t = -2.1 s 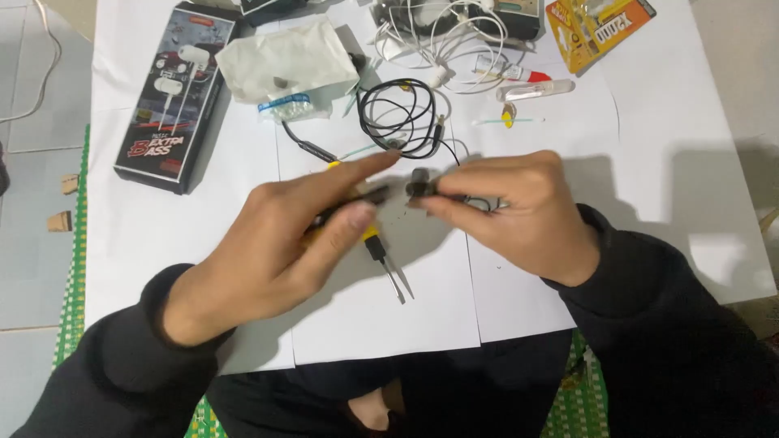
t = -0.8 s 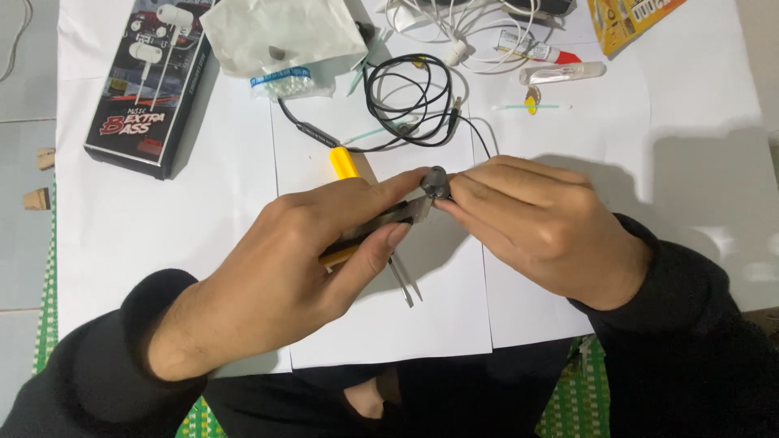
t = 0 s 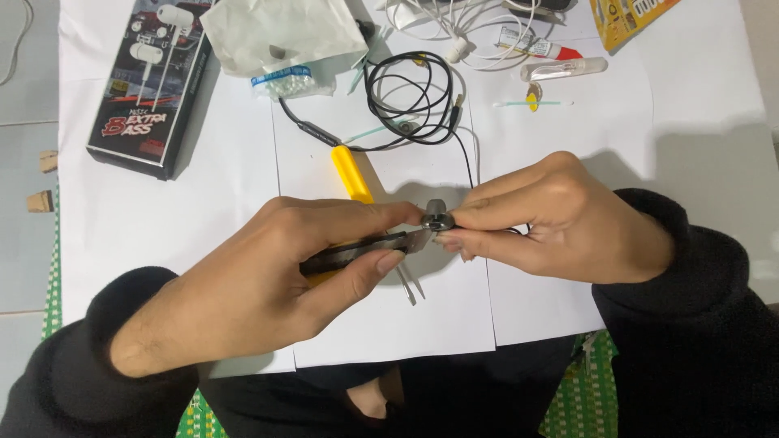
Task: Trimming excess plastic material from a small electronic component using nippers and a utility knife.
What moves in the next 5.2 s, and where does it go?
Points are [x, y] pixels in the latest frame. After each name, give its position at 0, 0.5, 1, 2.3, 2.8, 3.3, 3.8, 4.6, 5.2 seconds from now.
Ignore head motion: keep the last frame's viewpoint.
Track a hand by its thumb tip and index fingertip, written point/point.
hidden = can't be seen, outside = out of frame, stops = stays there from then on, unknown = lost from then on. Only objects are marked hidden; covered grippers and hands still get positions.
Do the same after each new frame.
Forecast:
yellow and black utility knife: [347, 253] [349, 256] [350, 267] [346, 289] [344, 294] [341, 288] [339, 277] [338, 279] [343, 245]
black wired earphone: [437, 218] [436, 219] [446, 241] [458, 256] [461, 270] [456, 246] [456, 226] [451, 222] [431, 183]
left hand: [388, 270]/[415, 229] [389, 271]/[415, 230] [390, 300]/[428, 265] [394, 313]/[448, 267] [391, 319]/[430, 299] [394, 306]/[444, 241] [387, 291]/[443, 220] [394, 287]/[442, 222] [393, 253]/[419, 188]
right hand: [456, 252]/[459, 251] [459, 251]/[441, 239] [475, 272]/[451, 266] [483, 260]/[434, 264] [488, 270]/[440, 279] [479, 255]/[457, 268] [476, 243]/[458, 250] [475, 218]/[425, 226] [450, 194]/[443, 152]

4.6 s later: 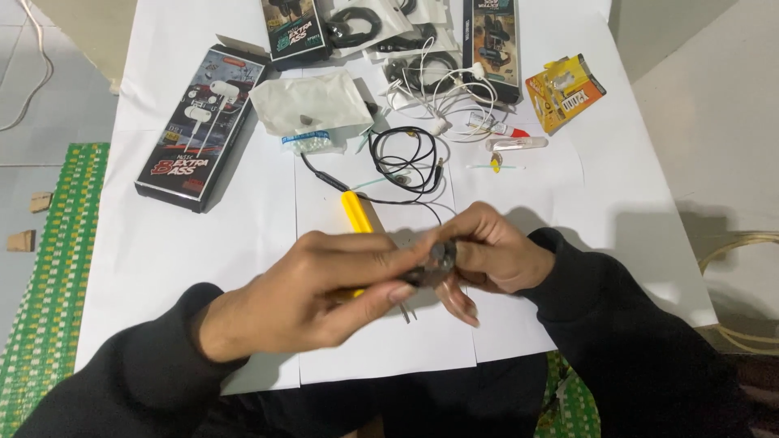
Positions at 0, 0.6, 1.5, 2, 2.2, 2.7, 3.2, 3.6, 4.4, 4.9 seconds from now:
yellow and black utility knife: [363, 290] [366, 264] [369, 272] [369, 278] [368, 281] [372, 286] [380, 288] [383, 288] [370, 287] [368, 284]
black wired earphone: [442, 254] [427, 224] [435, 241] [433, 248] [436, 250] [440, 251] stops
left hand: [404, 297]/[441, 249] [404, 272]/[423, 225] [403, 284]/[427, 230] [404, 290]/[428, 247] [408, 292]/[427, 261] [410, 293]/[437, 251] [416, 296]/[442, 252] [417, 293]/[437, 240] [419, 288]/[444, 242] [419, 291]/[441, 257]
right hand: [460, 252]/[421, 258] [441, 234]/[438, 201] [444, 251]/[446, 236] [443, 255]/[444, 236] [440, 254]/[445, 237] [430, 250]/[447, 241] [439, 240]/[450, 233] [436, 238]/[447, 228] [441, 250]/[449, 233] [438, 252]/[452, 234]

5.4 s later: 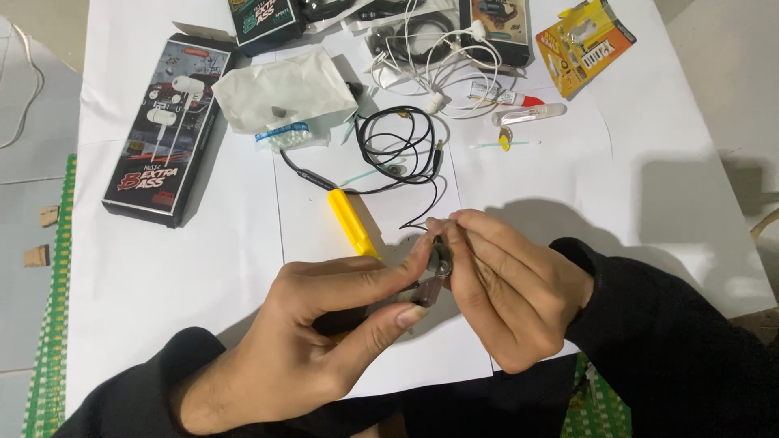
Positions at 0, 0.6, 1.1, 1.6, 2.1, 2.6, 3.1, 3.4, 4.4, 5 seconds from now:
yellow and black utility knife: [355, 318] [363, 320] [359, 310] [376, 287] [382, 280] [379, 276] [332, 320] [324, 312] [265, 344] [259, 345]
black wired earphone: [439, 259] [435, 245] [435, 254] [436, 250] [437, 258] [436, 237] [445, 222] [464, 186] [470, 208] [452, 174]
left hand: [412, 323]/[432, 273] [421, 310]/[430, 245] [418, 310]/[433, 256] [413, 304]/[434, 264] [405, 303]/[428, 257] [406, 294]/[432, 248] [364, 266]/[405, 218] [355, 256]/[391, 239] [248, 303]/[359, 267] [226, 251]/[347, 257]
right hand: [441, 243]/[449, 236] [436, 232]/[445, 225] [431, 263]/[447, 242] [443, 261]/[448, 260] [445, 268]/[453, 265] [444, 254]/[441, 230] [447, 238]/[456, 234] [461, 198]/[479, 210] [457, 211]/[476, 190] [433, 170]/[454, 143]

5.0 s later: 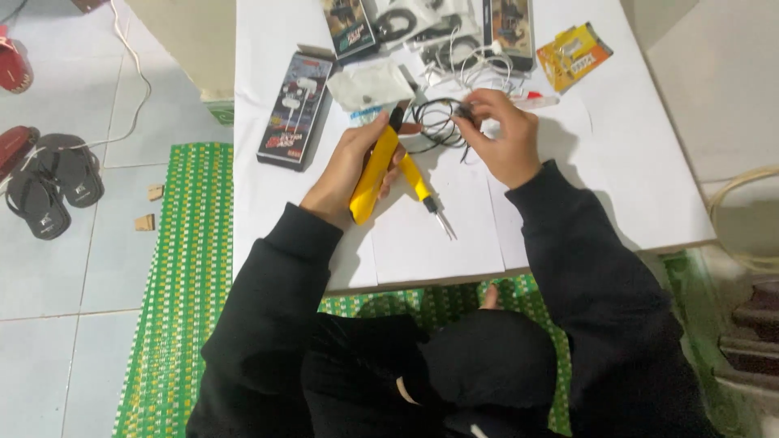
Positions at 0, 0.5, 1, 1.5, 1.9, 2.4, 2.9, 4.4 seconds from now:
yellow and black utility knife: [376, 167] [373, 155] [375, 160] [398, 156] [411, 142] [411, 154] [412, 162] [416, 167]
black wired earphone: [464, 113] [465, 113] [476, 108] [452, 125] [455, 122] [454, 144] [449, 145] [449, 154]
left hand: [378, 112]/[416, 133] [370, 101]/[412, 121] [367, 104]/[415, 125] [399, 108]/[431, 130] [403, 104]/[437, 136] [426, 150]/[434, 142] [433, 160]/[439, 143] [431, 168]/[441, 151]
right hand: [454, 114]/[465, 95] [463, 121]/[464, 105] [472, 117]/[471, 95] [452, 135]/[456, 107] [456, 136]/[449, 106] [454, 158]/[445, 132] [454, 155]/[444, 130] [455, 158]/[444, 142]

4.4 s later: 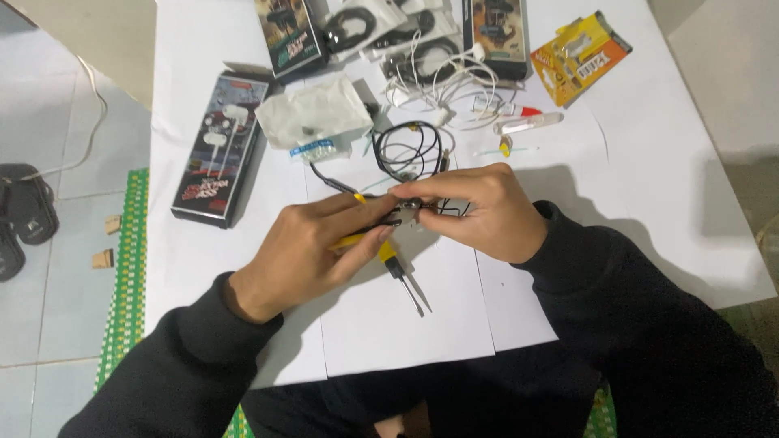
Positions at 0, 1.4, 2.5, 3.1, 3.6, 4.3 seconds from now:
black wired earphone: [409, 204] [396, 190] [399, 195] [389, 184] [397, 208] [404, 211]
left hand: [382, 233]/[397, 204] [383, 231]/[391, 184] [389, 233]/[394, 180] [380, 230]/[383, 178] [379, 251]/[394, 203] [383, 259]/[403, 195]
right hand: [420, 208]/[398, 191] [414, 211]/[406, 189] [412, 205]/[410, 188] [432, 214]/[392, 197] [419, 216]/[403, 226] [419, 225]/[403, 215]

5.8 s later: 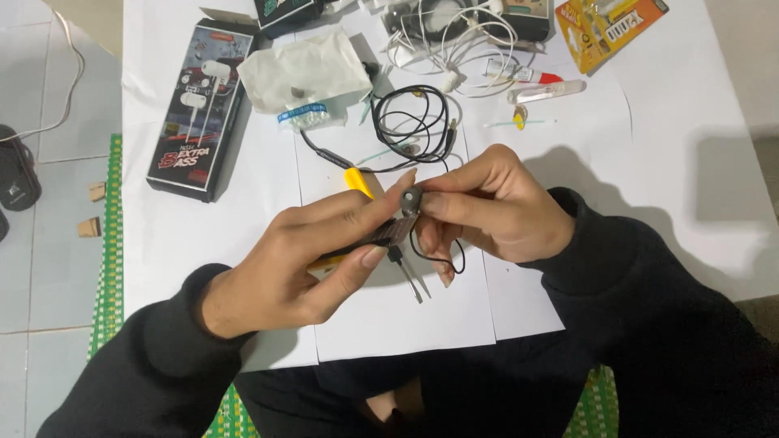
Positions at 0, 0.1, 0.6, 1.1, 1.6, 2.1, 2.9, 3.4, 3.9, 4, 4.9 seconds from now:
yellow and black utility knife: [357, 248] [359, 248] [355, 254] [350, 253] [350, 254] [348, 253] [345, 253] [346, 250] [340, 249] [344, 251] [343, 260]
black wired earphone: [411, 200] [410, 203] [415, 211] [414, 211] [412, 212] [407, 212] [407, 209] [408, 202] [407, 202] [406, 204] [411, 227]
left hand: [375, 255]/[408, 185] [375, 257]/[408, 187] [376, 266]/[413, 206] [379, 264]/[408, 218] [380, 262]/[402, 224] [385, 258]/[403, 217] [381, 265]/[410, 220] [380, 263]/[408, 209] [376, 255]/[404, 201] [376, 257]/[406, 207] [374, 279]/[407, 241]
right hand: [434, 208]/[407, 204] [433, 210]/[409, 207] [430, 237]/[420, 249] [425, 236]/[406, 237] [423, 234]/[400, 223] [420, 231]/[403, 210] [430, 222]/[399, 219] [429, 215]/[424, 239] [427, 214]/[418, 236] [425, 218]/[421, 242] [426, 244]/[403, 246]

